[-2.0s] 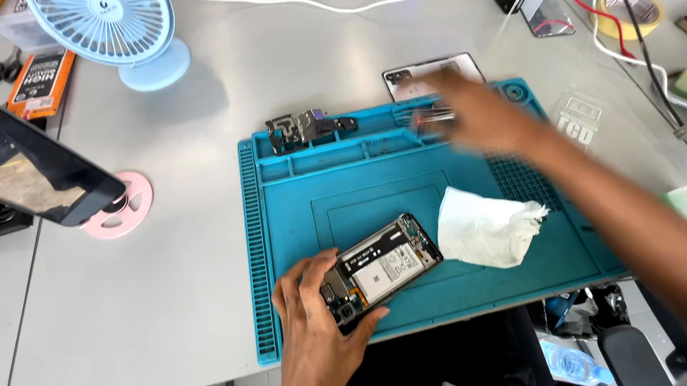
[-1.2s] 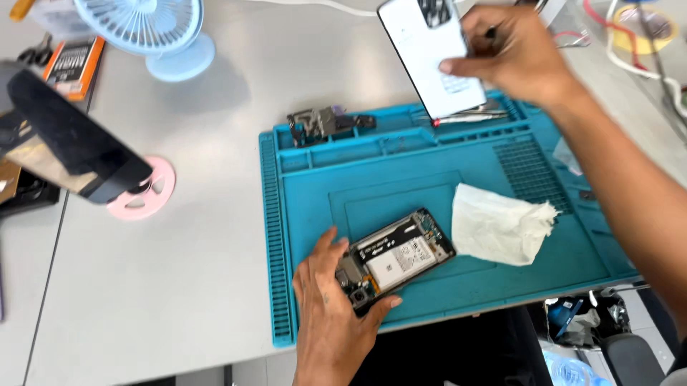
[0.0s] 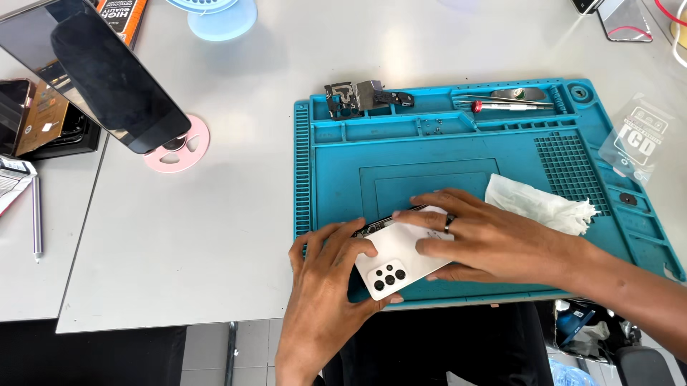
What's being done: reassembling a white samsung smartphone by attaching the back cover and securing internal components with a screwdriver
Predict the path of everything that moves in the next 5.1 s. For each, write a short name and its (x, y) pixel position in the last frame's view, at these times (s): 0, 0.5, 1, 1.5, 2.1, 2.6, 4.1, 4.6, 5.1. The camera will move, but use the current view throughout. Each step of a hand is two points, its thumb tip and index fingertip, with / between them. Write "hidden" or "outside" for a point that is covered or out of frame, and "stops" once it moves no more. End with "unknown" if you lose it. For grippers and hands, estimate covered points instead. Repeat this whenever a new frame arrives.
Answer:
black smartphone body: (406, 243) (408, 244) (410, 236) (409, 254) (328, 258) (356, 255) (331, 243) (331, 243) (412, 270)
white phone back cover: (410, 250) (408, 242) (410, 235) (417, 232) (385, 248) (360, 261) hidden hidden (420, 270)
left hand: (396, 300)/(371, 256) (393, 295)/(374, 247) (390, 280)/(384, 243) (382, 272)/(367, 251) (353, 254)/(364, 220) (347, 248)/(316, 220) (360, 237)/(360, 210) (354, 242)/(364, 213) (401, 283)/(368, 226)
right hand: (431, 263)/(435, 253) (432, 282)/(418, 245) (432, 253)/(426, 231) (436, 258)/(436, 240) (395, 264)/(395, 227) (429, 160)/(415, 117) unknown

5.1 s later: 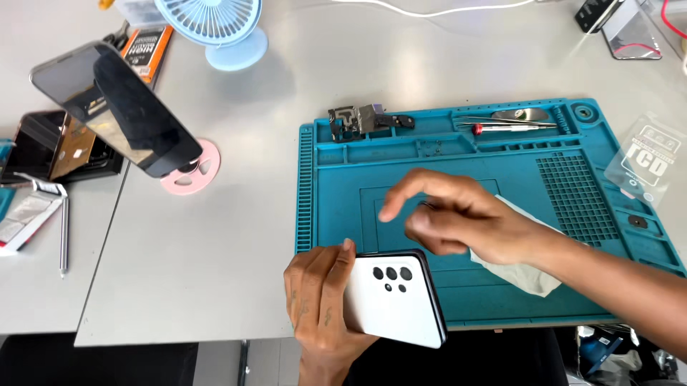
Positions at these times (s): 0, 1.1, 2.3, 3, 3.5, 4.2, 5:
black smartphone body: (384, 296) (387, 340) (323, 270) (321, 296) (326, 301) (348, 294) (326, 279)
white phone back cover: (381, 298) (373, 335) hidden hidden hidden hidden hidden
left hand: (372, 309)/(345, 252) (396, 361)/(396, 286) (349, 267)/(343, 234) (344, 312)/(374, 281) (363, 280)/(359, 267) (389, 296)/(388, 269) (353, 271)/(355, 255)
right hand: (417, 215)/(387, 211) (412, 177)/(412, 105) (417, 205)/(398, 198) (409, 225)/(393, 228) (419, 239)/(395, 242) (416, 273)/(385, 272) (402, 269)/(390, 280)

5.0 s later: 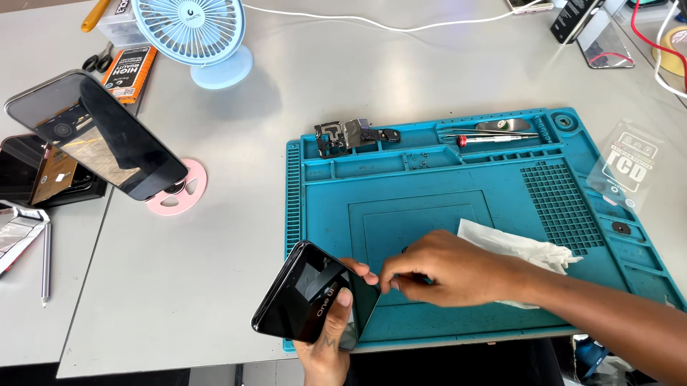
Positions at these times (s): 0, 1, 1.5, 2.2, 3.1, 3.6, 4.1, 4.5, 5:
black smartphone body: (317, 297) (312, 304) (341, 329) (372, 340) (307, 292) (296, 318) (374, 327) (395, 329) (330, 330)
white phone back cover: hidden hidden (332, 326) (362, 337) hidden hidden (358, 334) (373, 332) (323, 325)
left hand: (343, 289)/(346, 271) (344, 289)/(334, 271) (375, 307)/(362, 311) (393, 320)/(383, 312) (324, 293)/(329, 268) (326, 299)/(320, 278) (356, 318)/(348, 304) (378, 314)/(372, 303) (357, 322)/(350, 303)
right hand: (393, 283)/(382, 294) (395, 268)/(372, 247) (401, 270)/(380, 254) (416, 303)/(380, 295) (396, 278)/(371, 260) (391, 283)/(359, 263) (389, 292)/(354, 259) (391, 266)/(364, 257) (396, 278)/(374, 283)

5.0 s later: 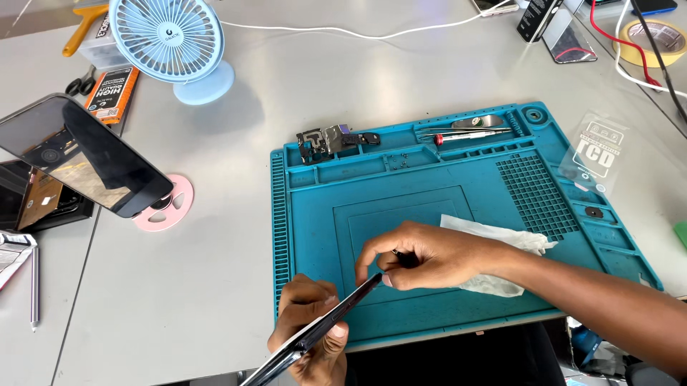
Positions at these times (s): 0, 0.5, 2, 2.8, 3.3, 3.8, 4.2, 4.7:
black smartphone body: (317, 332) (338, 360) (326, 287) (330, 281) (331, 287) (336, 280) (345, 281) (354, 290)
white phone back cover: (309, 328) (335, 344) (328, 282) (333, 280) (332, 287) (338, 280) (345, 272) (352, 281)
left hand: (341, 323)/(335, 306) (328, 341)/(356, 327) (321, 315)/(251, 261) (316, 314)/(266, 253) (296, 311)/(266, 258) (301, 310)/(269, 250) (323, 307)/(279, 257) (306, 308)/(297, 303)
right hand: (380, 278)/(359, 284) (403, 349)/(360, 320) (373, 325)/(340, 273) (371, 326)/(342, 261) (369, 330)/(345, 268) (381, 320)/(352, 255) (385, 310)/(345, 254) (382, 296)/(352, 276)

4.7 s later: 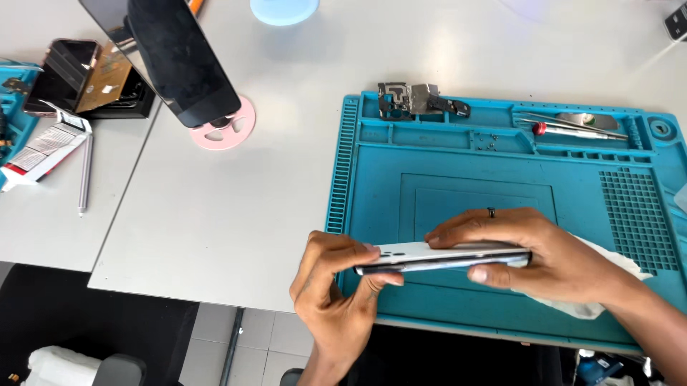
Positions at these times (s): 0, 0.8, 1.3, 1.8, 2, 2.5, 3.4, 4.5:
black smartphone body: (440, 262) (429, 248) (441, 268) (452, 250) (433, 245) (436, 235) (448, 248) (458, 242)
white phone back cover: (440, 251) (430, 241) (442, 253) (453, 239) (431, 239) (435, 227) (448, 245) (458, 245)
left hand: (388, 266)/(376, 258) (390, 250)/(379, 244) (397, 265)/(387, 266) (397, 258)/(387, 253) (397, 256)/(382, 246) (393, 248)/(375, 240) (410, 286)/(397, 315) (419, 280)/(389, 223)
right hand: (469, 276)/(429, 245) (463, 258)/(460, 239) (476, 286)/(473, 263) (562, 274)/(566, 294) (500, 276)/(515, 254) (540, 218)/(539, 242) (476, 280)/(486, 276) (463, 276)/(469, 241)

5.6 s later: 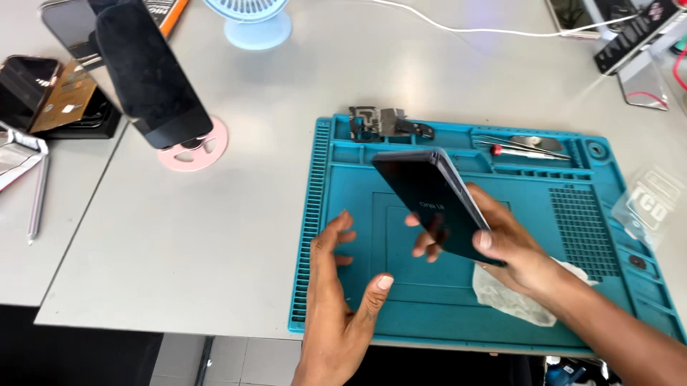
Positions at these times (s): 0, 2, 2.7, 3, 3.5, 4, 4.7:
black smartphone body: (438, 206) (435, 232) (439, 259) (410, 257) (409, 253) (453, 255) (447, 252)
white phone back cover: (462, 193) (435, 231) (440, 258) (411, 256) (410, 252) (454, 253) (448, 250)
white tissue: (524, 292) hidden (538, 283) outside outside (478, 247) (429, 230)
left hand: (376, 271)/(342, 213) (425, 349)/(451, 365) (426, 291)/(391, 234) (400, 288)/(358, 236) (395, 288)/(361, 228) (427, 290)/(402, 239) (422, 286)/(401, 234)
right hand: (463, 246)/(423, 190) (451, 275)/(440, 218) (563, 274)/(574, 281) outside outside (511, 265)/(493, 241) (420, 305)/(414, 239)

